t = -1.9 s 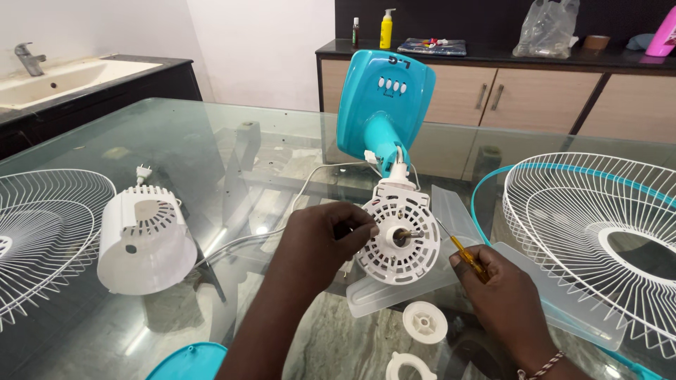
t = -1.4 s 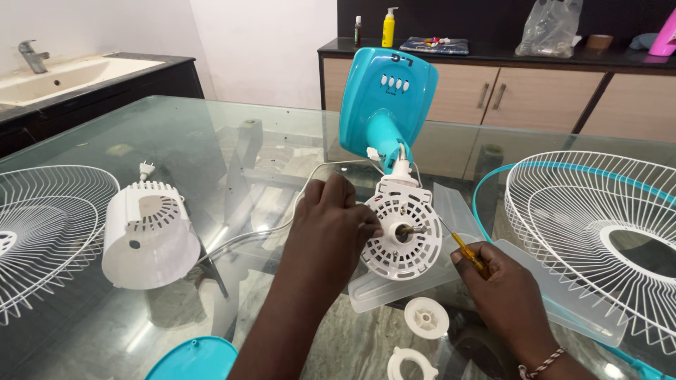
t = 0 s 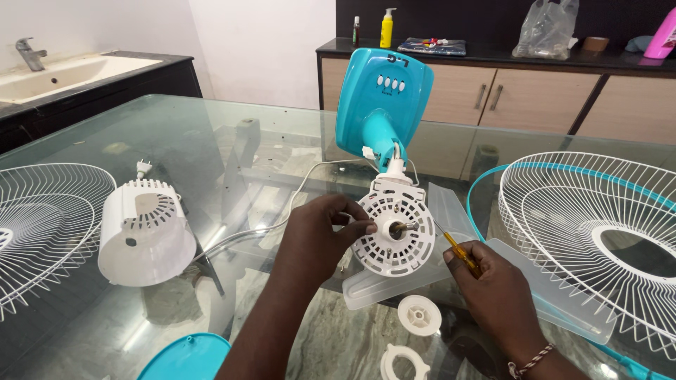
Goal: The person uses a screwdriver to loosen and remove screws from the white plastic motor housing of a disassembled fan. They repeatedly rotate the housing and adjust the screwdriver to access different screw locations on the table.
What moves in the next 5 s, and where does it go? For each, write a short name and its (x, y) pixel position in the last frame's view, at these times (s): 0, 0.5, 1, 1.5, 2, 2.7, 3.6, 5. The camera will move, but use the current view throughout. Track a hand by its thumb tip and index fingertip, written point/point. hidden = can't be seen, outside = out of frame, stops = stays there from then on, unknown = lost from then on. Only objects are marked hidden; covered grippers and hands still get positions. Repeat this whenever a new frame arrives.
yellow-handled screwdriver: (455, 246) (478, 247) (402, 265) (396, 269) (390, 266) (393, 269) (441, 193) (424, 193)
left hand: (374, 231)/(362, 223) (374, 228)/(360, 223) (372, 230)/(360, 221) (368, 229)/(365, 216) (362, 225)/(360, 214) (363, 219)/(355, 218) (308, 191)/(326, 189) (363, 201)/(358, 196)
right hand: (446, 257)/(456, 259) (451, 236)/(444, 214) (384, 283)/(409, 180) (374, 282)/(412, 187) (372, 281)/(401, 185) (381, 289)/(398, 189) (426, 206)/(431, 192) (427, 191)/(421, 188)

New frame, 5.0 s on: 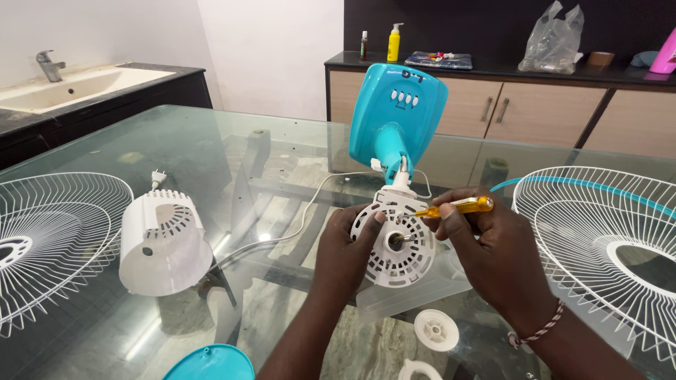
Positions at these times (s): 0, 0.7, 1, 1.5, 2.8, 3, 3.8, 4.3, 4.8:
yellow-handled screwdriver: (444, 210) (436, 213) (436, 217) (437, 211) (438, 207) (439, 208) (433, 216) (440, 207) (430, 211)
right hand: (447, 208)/(440, 204) (424, 226)/(428, 209) (427, 230)/(428, 207) (429, 224)/(443, 199) (436, 217)/(446, 196) (435, 219)/(445, 199) (423, 226)/(440, 179) (424, 209)/(451, 193) (425, 218)/(436, 194)

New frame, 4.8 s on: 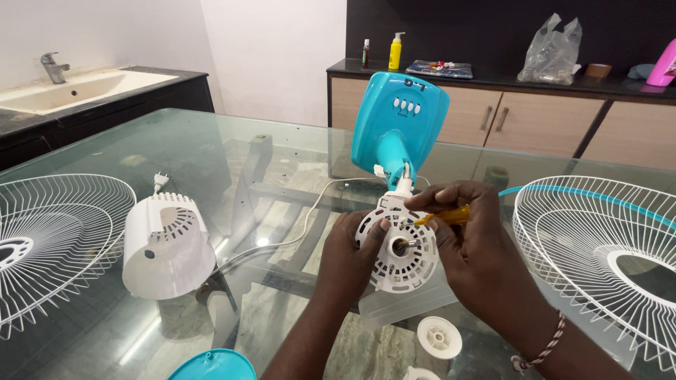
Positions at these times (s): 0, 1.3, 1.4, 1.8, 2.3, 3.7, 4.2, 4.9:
yellow-handled screwdriver: (436, 217) (437, 211) (431, 215) (471, 217) (451, 240) (463, 249) (483, 191) (459, 206)
left hand: (386, 224)/(380, 218) (383, 223)/(380, 218) (382, 222)/(379, 218) (383, 220)/(379, 217) (379, 219)/(377, 218) (391, 224)/(383, 234) (405, 226)/(392, 232) (405, 226)/(392, 233)
right hand: (431, 225)/(442, 201) (437, 220)/(439, 184) (435, 228)/(426, 194) (444, 216)/(454, 224) (421, 241)/(427, 257) (433, 284)/(431, 213) (508, 181)/(510, 155) (469, 204)/(471, 173)

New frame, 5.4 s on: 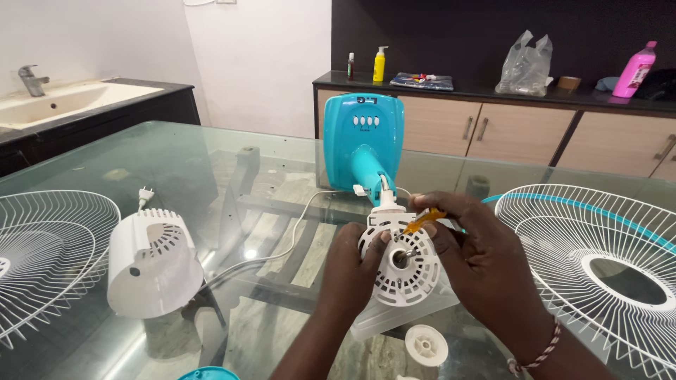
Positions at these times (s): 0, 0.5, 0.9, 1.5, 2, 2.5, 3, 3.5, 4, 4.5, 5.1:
yellow-handled screwdriver: (419, 222) (412, 211) (409, 211) (418, 207) (473, 207) (441, 246) stops
left hand: (385, 235)/(372, 242) (383, 233)/(371, 241) (382, 233)/(370, 241) (383, 232)/(371, 242) (381, 231)/(369, 245) (381, 230)/(372, 243) (379, 232)/(372, 245) (382, 236)/(379, 224) (383, 259)/(400, 242) (382, 253)/(394, 240) (375, 252)/(384, 242)
right hand: (428, 231)/(424, 199) (418, 223)/(412, 190) (413, 224)/(405, 188) (406, 227)/(404, 188) (472, 191)/(457, 170) (418, 315)/(415, 209) (417, 309)/(413, 205) (411, 306)/(408, 200) (414, 311)/(405, 202) stops

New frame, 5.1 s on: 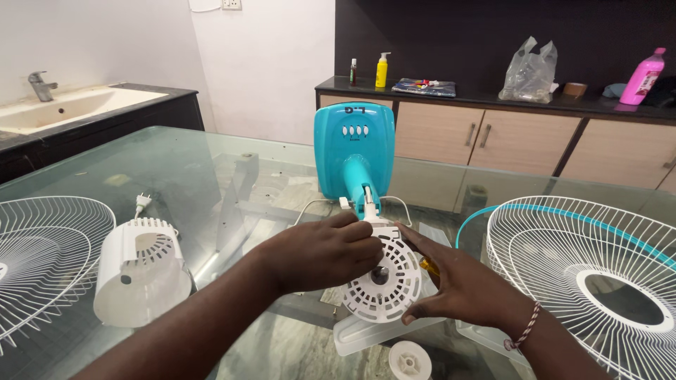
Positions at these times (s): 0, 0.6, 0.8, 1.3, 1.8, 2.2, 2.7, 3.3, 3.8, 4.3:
left hand: (358, 267)/(367, 256) (369, 261)/(375, 253) (377, 268)/(380, 255) (364, 264)/(383, 256) (365, 263)/(382, 252) (367, 259)/(389, 249) (365, 262)/(381, 251) (358, 260)/(383, 250) (373, 255)/(398, 249) (364, 255)/(384, 245)
right hand: (395, 327)/(393, 219) (400, 324)/(400, 223) (397, 325)/(400, 218) (400, 324)/(401, 219) (408, 324)/(401, 218) (409, 325)/(401, 216) (408, 324)/(401, 214) (406, 324)/(400, 215) stops

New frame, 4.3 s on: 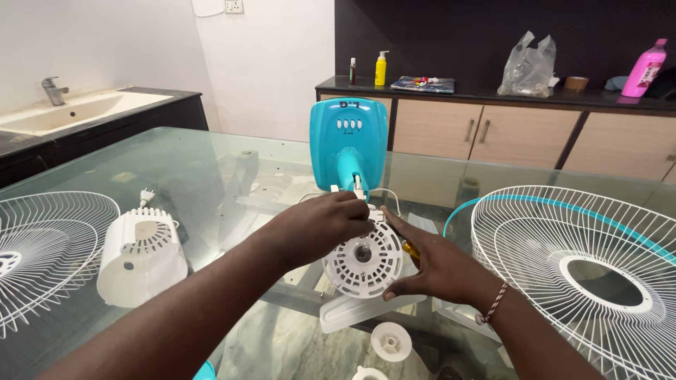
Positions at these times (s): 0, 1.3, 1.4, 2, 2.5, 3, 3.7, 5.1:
left hand: (350, 240)/(369, 231) (321, 236)/(321, 240) (324, 236)/(322, 238) (331, 233)/(334, 236) (331, 236)/(334, 238) (331, 237)/(336, 239) stops
right hand: (385, 302)/(381, 203) (385, 297)/(388, 210) (387, 299)/(387, 209) (373, 313)/(374, 207) (375, 310)/(381, 206) (372, 311)/(383, 208) (378, 312)/(385, 208) (383, 311)/(384, 207)

